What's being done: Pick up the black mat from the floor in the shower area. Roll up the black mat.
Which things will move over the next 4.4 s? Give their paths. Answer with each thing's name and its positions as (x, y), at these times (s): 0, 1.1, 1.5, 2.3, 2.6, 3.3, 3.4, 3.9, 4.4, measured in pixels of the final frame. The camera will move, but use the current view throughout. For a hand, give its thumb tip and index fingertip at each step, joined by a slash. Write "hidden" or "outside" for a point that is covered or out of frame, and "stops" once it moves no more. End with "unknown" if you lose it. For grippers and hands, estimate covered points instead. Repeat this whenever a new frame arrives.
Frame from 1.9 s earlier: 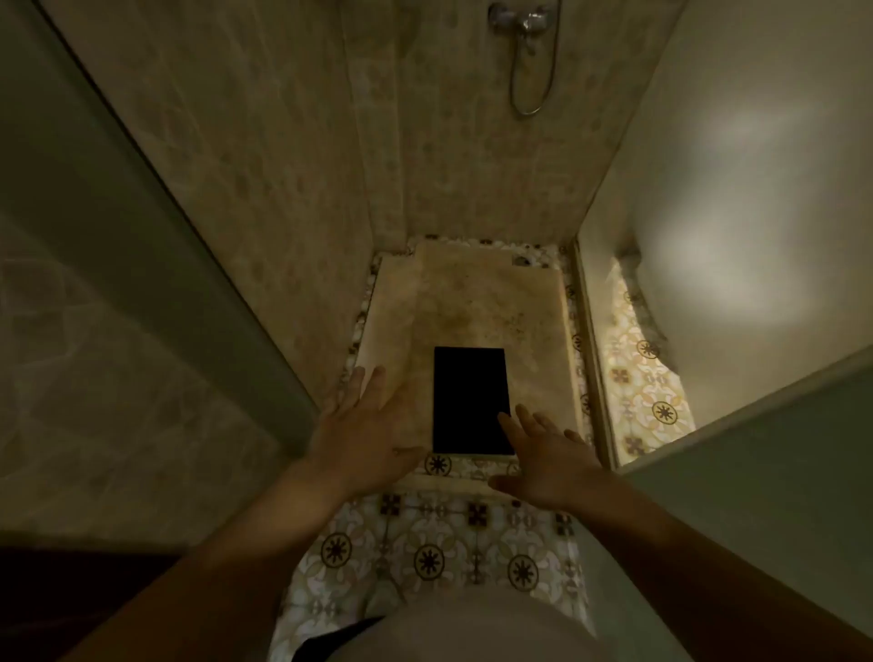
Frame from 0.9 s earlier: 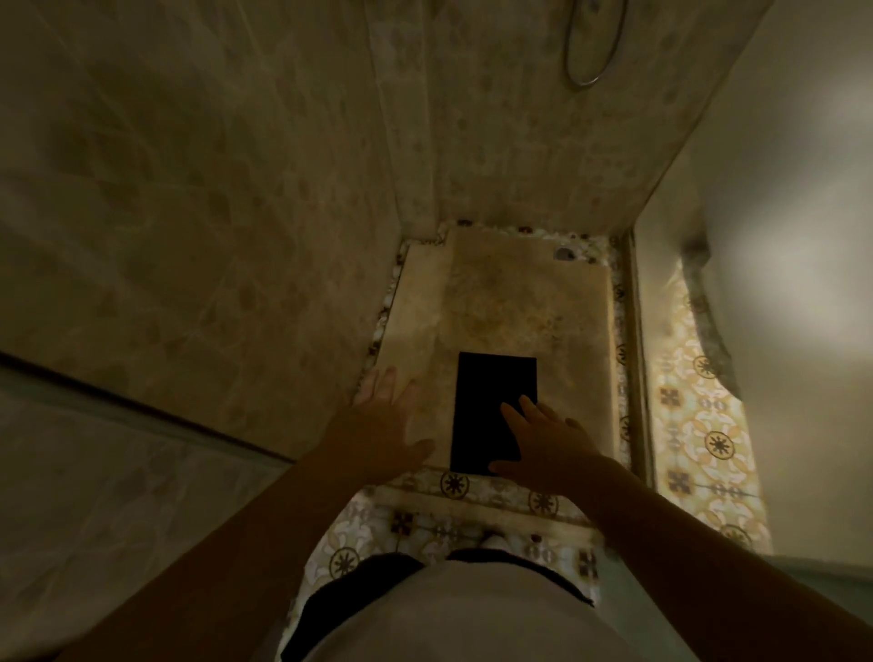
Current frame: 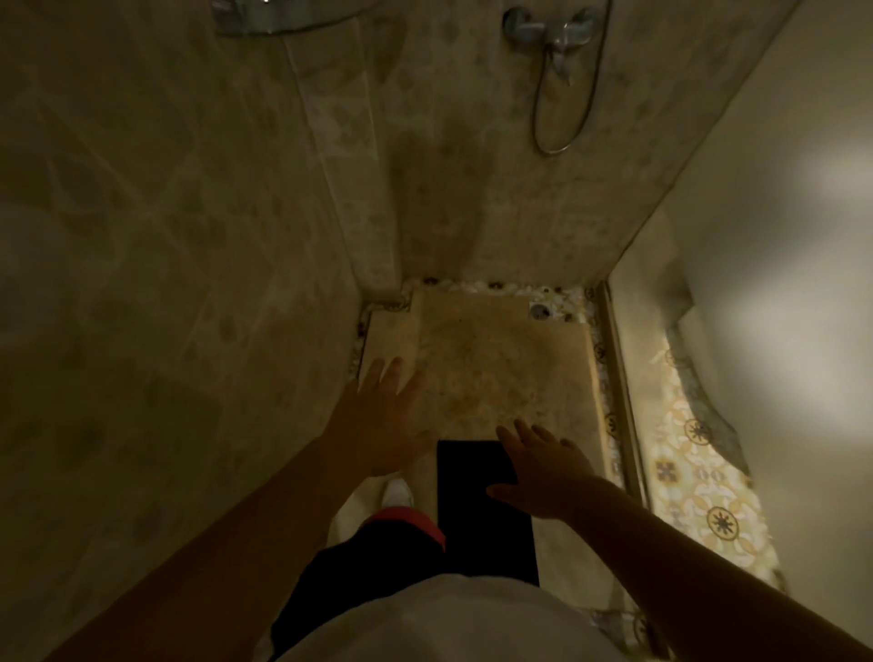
left hand: (436, 427)/(420, 361) (498, 150)/(493, 122) (595, 126)/(612, 106) (660, 200)/(711, 220) (626, 238)/(670, 270) (601, 309)/(622, 363) (608, 317)/(625, 373) (572, 356)/(583, 400) (518, 435)/(532, 454)
right hand: (487, 485)/(500, 419) (514, 190)/(530, 168) (583, 165)/(614, 157) (626, 218)/(652, 260) (578, 250)/(593, 298) (530, 308)/(512, 354) (532, 311)/(511, 356) (510, 342)/(499, 377) (476, 408)/(471, 432)

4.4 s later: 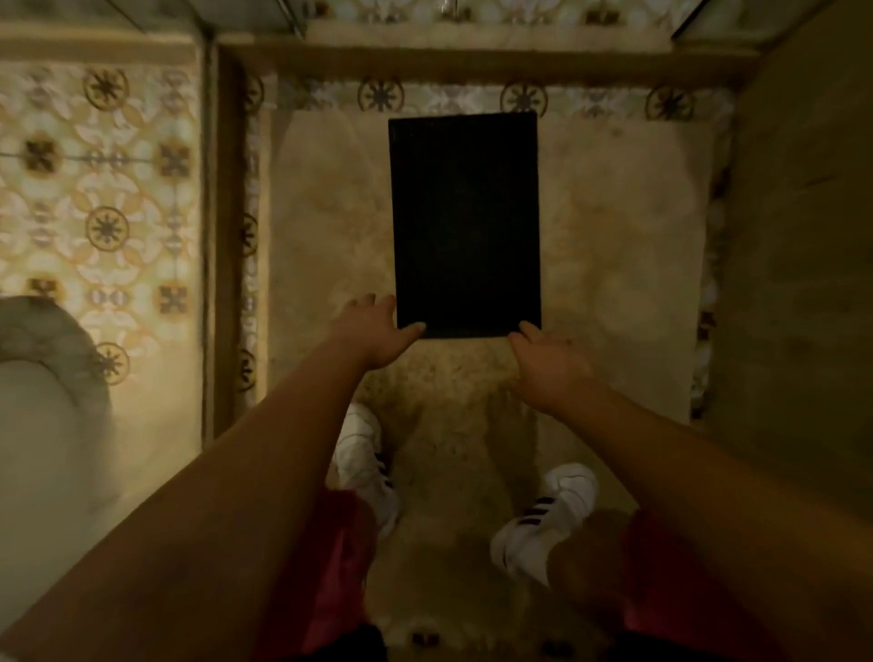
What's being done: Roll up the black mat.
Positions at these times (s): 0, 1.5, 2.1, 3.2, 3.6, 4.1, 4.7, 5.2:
black rubber mat: (467, 225) (457, 240) (456, 240) (459, 234) (459, 235) (456, 245) stops
left hand: (422, 324)/(391, 295) (415, 330)/(419, 325) (411, 319)/(418, 314) (413, 317)/(420, 305) (414, 314)/(420, 305) (419, 326)/(424, 318) (420, 316)/(418, 306) (413, 316)/(419, 310)
right hand: (504, 382)/(511, 336) (485, 330)/(482, 321) (486, 329)/(485, 320) (497, 331)/(493, 314) (505, 325)/(497, 316) (495, 328)/(488, 314) (494, 317)/(494, 310) (503, 318)/(501, 313)

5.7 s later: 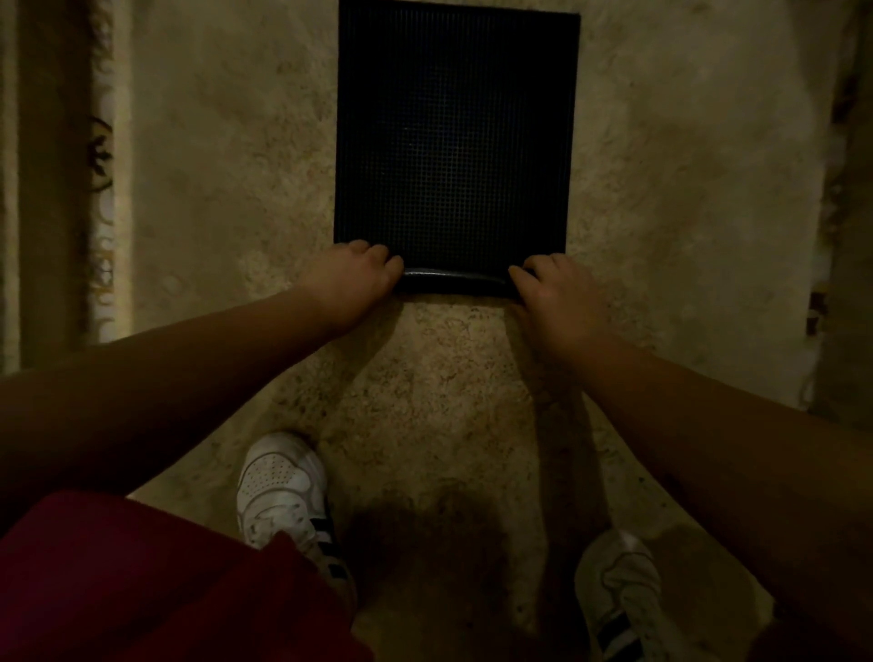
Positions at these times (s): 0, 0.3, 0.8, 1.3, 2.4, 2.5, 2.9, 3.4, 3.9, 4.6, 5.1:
black rubber mat: (456, 152) (449, 166) (441, 178) (439, 171) (440, 195) (437, 197) (438, 192) (435, 186) (436, 178) (434, 188) (432, 207)
left hand: (375, 279)/(393, 254) (371, 290)/(380, 277) (375, 310)/(403, 272) (387, 276)/(398, 262) (377, 291)/(383, 283) (382, 292)/(384, 284) (386, 289)/(398, 256) (380, 271)/(391, 249) (376, 261)/(398, 217) (383, 266)/(388, 236) (385, 272)/(391, 249)
right hand: (524, 303)/(521, 272) (515, 301)/(513, 283) (514, 300)/(513, 284) (513, 287)/(509, 272) (507, 303)/(504, 275) (503, 309)/(499, 276) (502, 292)/(496, 259) (507, 309)/(515, 249) (508, 271)/(510, 234) (519, 271)/(520, 246) (507, 298)/(506, 250)

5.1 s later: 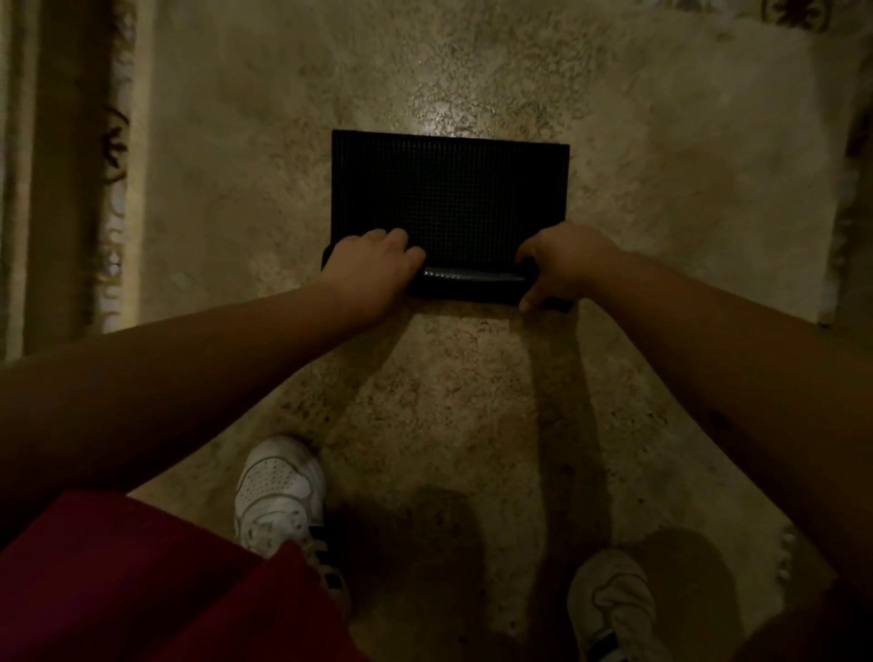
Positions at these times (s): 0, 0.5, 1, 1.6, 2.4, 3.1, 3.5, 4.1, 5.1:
black rubber mat: (449, 218) (449, 215) (451, 214) (452, 208) (453, 200) (445, 234) (445, 229) (447, 210) (445, 184)
left hand: (399, 281)/(406, 259) (408, 288)/(408, 246) (405, 275)/(401, 238) (405, 260)/(408, 211) (399, 232)/(408, 205) (408, 256)/(408, 238) (411, 274)/(407, 229) (407, 220)/(413, 180) (366, 213)/(356, 148)
right hand: (519, 314)/(519, 265) (540, 299)/(547, 267) (524, 295)/(537, 254) (536, 279)/(544, 253) (538, 263)/(535, 216) (527, 288)/(521, 235) (542, 283)/(534, 227) (529, 225)/(537, 189) (534, 228)/(547, 181)

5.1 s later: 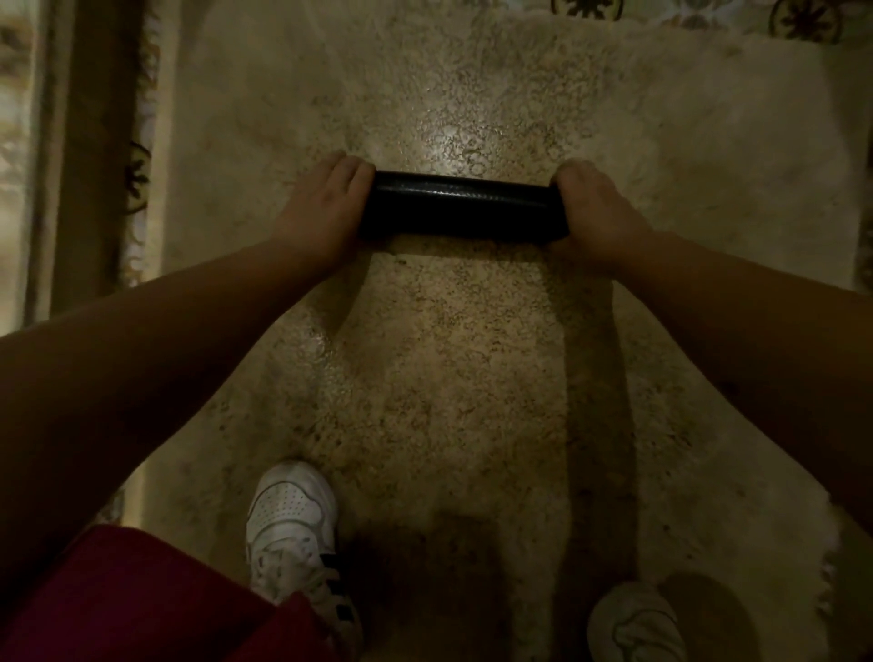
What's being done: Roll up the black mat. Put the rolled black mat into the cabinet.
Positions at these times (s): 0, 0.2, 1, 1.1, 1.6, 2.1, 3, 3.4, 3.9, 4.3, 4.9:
black rubber mat: (453, 206) (456, 207) (458, 222) (460, 220) (486, 175) hidden hidden hidden hidden hidden hidden
left hand: (376, 236)/(366, 174) (369, 234)/(365, 179) (338, 201)/(338, 180) (337, 191)/(337, 175) (331, 164)/(328, 105) unknown
right hand: (544, 247)/(555, 200) (546, 245)/(554, 200) (567, 231)/(572, 208) (575, 222)/(572, 209) (648, 176)/(639, 165) unknown

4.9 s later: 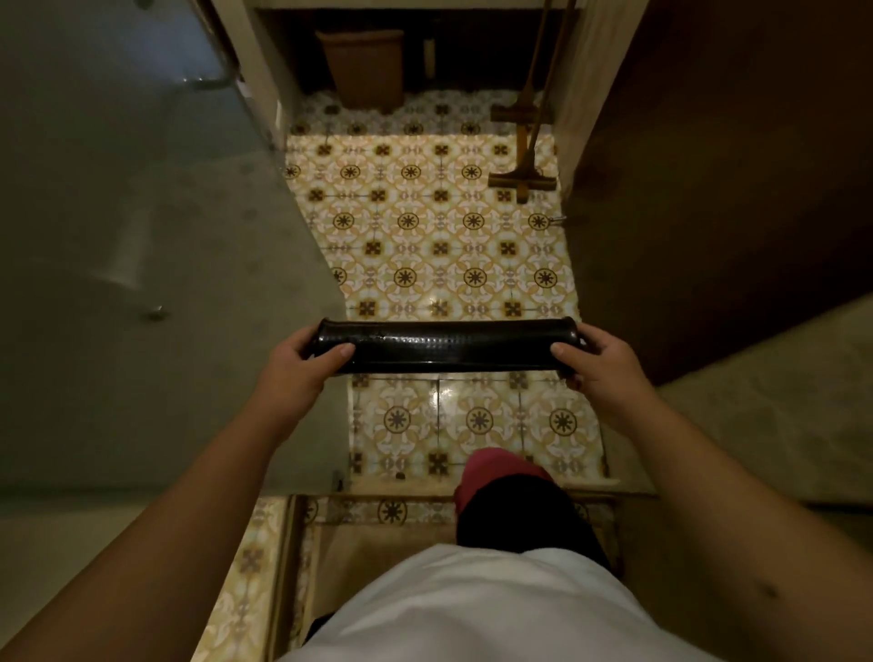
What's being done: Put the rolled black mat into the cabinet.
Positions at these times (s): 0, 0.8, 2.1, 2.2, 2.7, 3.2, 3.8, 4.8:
black rubber mat: (449, 345) (423, 138) outside outside outside outside outside outside
left hand: (347, 341)/(343, 325) (346, 135)/(336, 130) outside outside outside outside outside/(17, 8) outside
right hand: (551, 346)/(560, 321) (499, 130)/(505, 122) outside outside outside outside outside outside

